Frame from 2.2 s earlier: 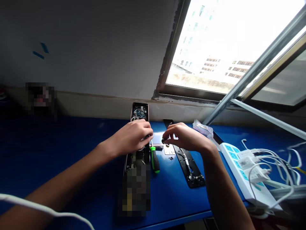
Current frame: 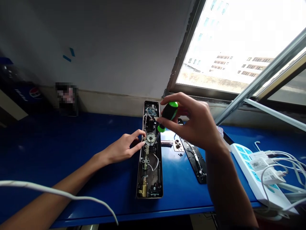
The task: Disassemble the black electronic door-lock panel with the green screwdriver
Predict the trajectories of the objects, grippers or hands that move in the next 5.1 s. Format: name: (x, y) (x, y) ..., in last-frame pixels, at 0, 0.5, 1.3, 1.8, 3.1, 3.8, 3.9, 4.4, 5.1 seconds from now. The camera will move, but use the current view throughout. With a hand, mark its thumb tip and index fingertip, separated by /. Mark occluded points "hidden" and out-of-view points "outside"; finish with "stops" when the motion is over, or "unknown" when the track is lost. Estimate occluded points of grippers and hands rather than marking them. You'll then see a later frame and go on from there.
green and black screwdriver: (165, 119) (157, 122) (156, 131) (155, 126) (156, 125) (165, 121) (165, 121) (170, 120) (204, 131)
left hand: (145, 145)/(148, 139) (148, 158)/(146, 146) (148, 156)/(148, 146) (148, 156)/(147, 144) (148, 156)/(148, 144) (146, 148)/(147, 145) (147, 150)/(148, 144) (145, 147)/(149, 147) (173, 149)/(170, 152)
right hand: (160, 121)/(161, 106) (151, 124)/(154, 111) (152, 129)/(141, 120) (152, 131)/(141, 114) (154, 131)/(145, 116) (166, 121)/(161, 110) (166, 120)/(160, 110) (171, 122)/(164, 111) (200, 131)/(195, 125)

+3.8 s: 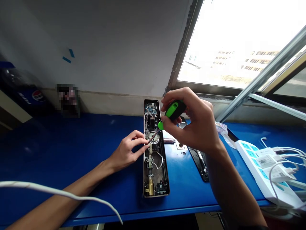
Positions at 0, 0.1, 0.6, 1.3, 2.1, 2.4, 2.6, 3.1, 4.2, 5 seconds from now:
green and black screwdriver: (167, 119) (167, 119) (172, 118) (207, 129) (198, 126) (182, 122) (166, 121) (155, 130) (155, 129) (153, 132)
left hand: (148, 147)/(150, 144) (149, 149)/(150, 143) (148, 147)/(151, 146) (176, 147)/(173, 151) (173, 144)/(176, 144) (145, 145)/(151, 139) (140, 145)/(147, 141) (143, 150)/(149, 146) stops
right hand: (168, 119)/(162, 108) (168, 118)/(162, 108) (173, 120)/(165, 109) (203, 129)/(198, 123) (195, 126)/(192, 120) (179, 123)/(177, 115) (165, 121)/(161, 114) (143, 133)/(149, 126) (149, 131)/(139, 120) (150, 135)/(139, 122)

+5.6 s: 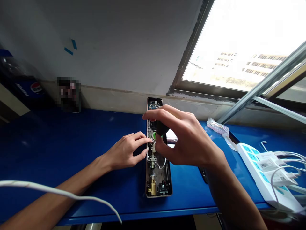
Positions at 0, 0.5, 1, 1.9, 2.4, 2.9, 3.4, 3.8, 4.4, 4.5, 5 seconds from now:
green and black screwdriver: (160, 130) (174, 125) (199, 125) (215, 130) (202, 126) (183, 128) (184, 133) (181, 130) (183, 128) (186, 127) (187, 131)
left hand: (147, 149)/(152, 145) (149, 150)/(153, 145) (162, 147)/(166, 146) (179, 147)/(179, 152) (160, 145)/(169, 138) (155, 152)/(163, 141) (157, 155)/(163, 140) (157, 152)/(162, 141) stops
right hand: (157, 133)/(144, 119) (172, 126)/(161, 107) (197, 126)/(184, 113) (215, 129)/(205, 124) (201, 127)/(191, 118) (180, 131)/(174, 124) (181, 138)/(171, 128) (175, 136)/(168, 126) (178, 127)/(178, 128) (175, 128)/(180, 128) (180, 132)/(172, 127)

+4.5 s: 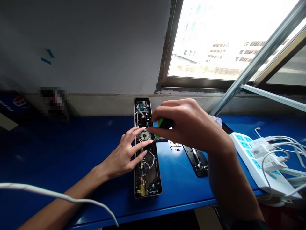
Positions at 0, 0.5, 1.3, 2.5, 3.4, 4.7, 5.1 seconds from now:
green and black screwdriver: (162, 125) (163, 128) (158, 130) (158, 129) (157, 128) (192, 124) (198, 121)
right hand: (150, 127)/(157, 127) (155, 130)/(148, 127) (154, 134)/(145, 125) (154, 132)/(146, 127) (153, 132)/(145, 124) (189, 126)/(179, 116) (195, 123)/(186, 113)

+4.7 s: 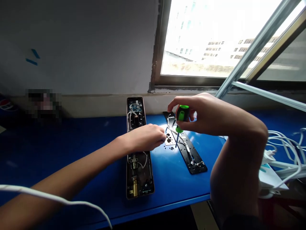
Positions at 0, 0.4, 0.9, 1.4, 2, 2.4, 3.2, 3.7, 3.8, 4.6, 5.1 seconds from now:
green and black screwdriver: (181, 122) (190, 119) (192, 118) (189, 119) (180, 117) (171, 120) (153, 130) (151, 158) (151, 158) (147, 150) (147, 150)
black door-lock panel: (138, 148) (138, 148) (138, 148) (138, 148) (138, 148) (137, 151) (132, 160) stops
white connector wire: hidden hidden hidden hidden hidden hidden (117, 159) (117, 159) (117, 159) (119, 148) (119, 144)
left hand: (161, 141)/(157, 147) (163, 142)/(163, 147) (162, 141)/(162, 145) (163, 143)/(162, 148) (160, 151)/(153, 150) (160, 156)/(149, 155) (134, 139)/(137, 136) (126, 138)/(129, 135) (126, 138)/(129, 136) (129, 129)/(129, 128) (126, 128)/(124, 127)
right hand: (178, 124)/(169, 114) (184, 121)/(175, 111) (185, 121)/(176, 111) (185, 122)/(176, 113) (178, 121)/(170, 113) (172, 122)/(163, 116) (153, 132)/(154, 130) (150, 151)/(148, 150) (149, 151)/(148, 149) (143, 124)/(144, 125) (142, 130)/(141, 131)

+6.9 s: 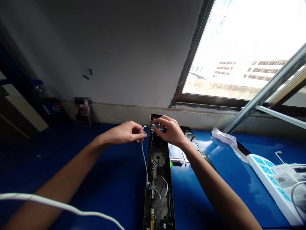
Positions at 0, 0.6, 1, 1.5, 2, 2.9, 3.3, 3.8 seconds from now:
white connector wire: (144, 157) (145, 155) (147, 166) stops
left hand: (149, 137)/(142, 141) (152, 135)/(144, 136) (151, 133)/(143, 136) (154, 134)/(148, 130) (149, 127)/(148, 119) (159, 142)/(163, 131) (159, 142)/(161, 130) (158, 143)/(160, 130)
right hand: (154, 127)/(152, 123) (153, 127)/(149, 126) (157, 133)/(152, 131) (153, 134)/(150, 136) (156, 132)/(149, 132) (166, 140)/(165, 136) (166, 139)/(165, 133) (166, 138)/(162, 131)

